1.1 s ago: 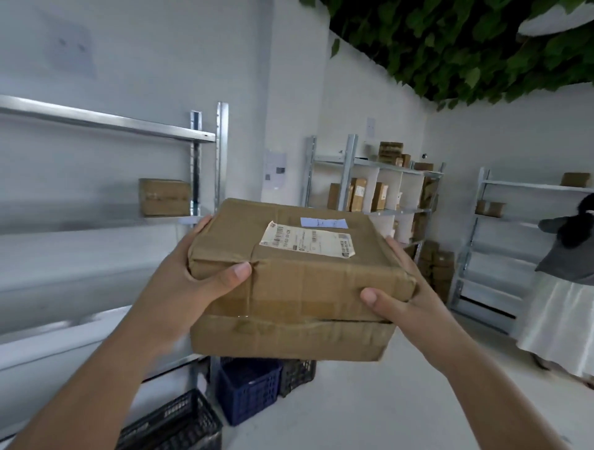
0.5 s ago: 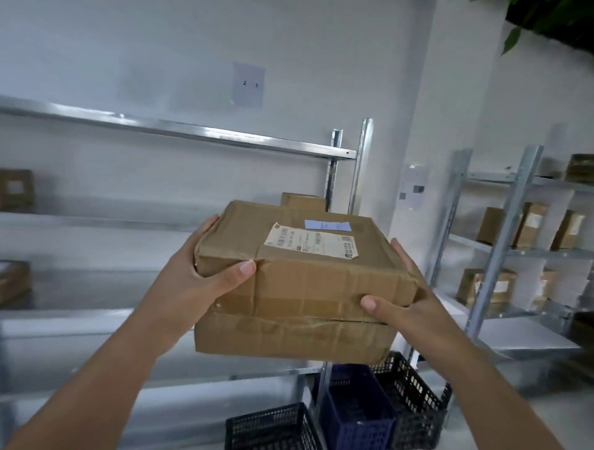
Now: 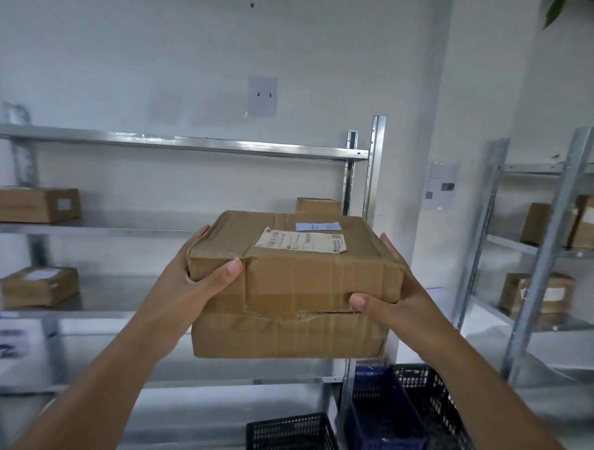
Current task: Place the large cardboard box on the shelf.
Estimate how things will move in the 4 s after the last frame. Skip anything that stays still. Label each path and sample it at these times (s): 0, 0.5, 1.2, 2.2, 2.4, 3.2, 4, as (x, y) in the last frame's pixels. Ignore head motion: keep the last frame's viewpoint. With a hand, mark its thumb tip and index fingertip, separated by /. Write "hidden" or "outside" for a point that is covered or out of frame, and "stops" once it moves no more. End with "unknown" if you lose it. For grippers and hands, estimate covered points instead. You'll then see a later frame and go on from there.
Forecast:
large cardboard box with white and blue labels: (293, 283) (347, 293) (307, 272) (330, 268) (328, 269) (304, 269) (305, 275)
left hand: (241, 278)/(224, 224) (310, 290)/(266, 234) (274, 267)/(254, 231) (316, 265)/(294, 247) (314, 264)/(297, 248) (291, 266)/(285, 253) (296, 277)/(292, 264)
right hand: (354, 303)/(386, 230) (402, 304)/(420, 234) (350, 283)/(365, 237) (352, 283)/(360, 250) (351, 285)/(356, 254) (323, 281)/(327, 259) (319, 284)/(325, 269)

